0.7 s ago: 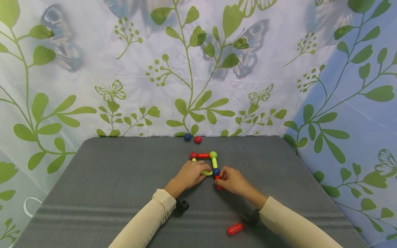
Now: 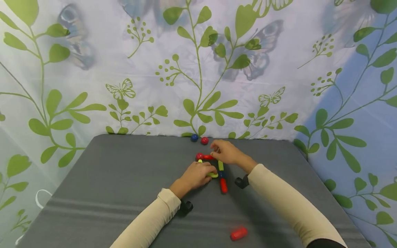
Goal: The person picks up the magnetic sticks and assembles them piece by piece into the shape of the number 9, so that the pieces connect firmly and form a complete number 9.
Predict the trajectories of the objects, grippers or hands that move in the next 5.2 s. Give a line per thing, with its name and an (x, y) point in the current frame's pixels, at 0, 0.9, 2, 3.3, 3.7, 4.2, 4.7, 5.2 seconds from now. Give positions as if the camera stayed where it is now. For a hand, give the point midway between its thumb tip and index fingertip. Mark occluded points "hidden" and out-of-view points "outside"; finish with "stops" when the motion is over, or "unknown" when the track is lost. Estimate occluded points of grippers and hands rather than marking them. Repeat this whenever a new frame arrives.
red magnetic ball: (204, 141) (208, 141) (233, 196) (219, 199) (222, 198) stops
left hand: (217, 177) (215, 177) (216, 178) (220, 180) (220, 180) (218, 175) (218, 176) (235, 222)
right hand: (214, 153) (210, 143) (234, 199) (221, 204) (223, 202) stops

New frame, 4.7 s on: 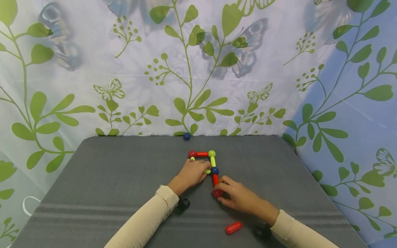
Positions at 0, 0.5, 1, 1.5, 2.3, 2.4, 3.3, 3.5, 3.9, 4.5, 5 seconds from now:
red magnetic stick: (233, 227) (233, 227) (235, 228) (223, 224) (201, 194) (202, 192) (206, 193) stops
left hand: (211, 173) (229, 216) (235, 232) (221, 226) (202, 197) (202, 195) (207, 194) (207, 195) (207, 195) (196, 175) (186, 139)

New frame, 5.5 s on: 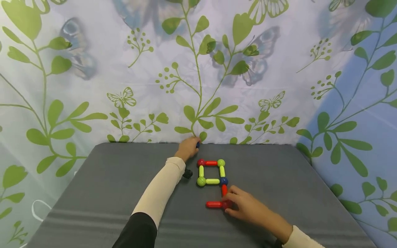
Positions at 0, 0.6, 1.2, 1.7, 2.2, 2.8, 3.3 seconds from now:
blue magnetic ball: (197, 145) (194, 152) (197, 197) (203, 205) stops
left hand: (202, 145) (200, 154) (203, 198) (209, 207) stops

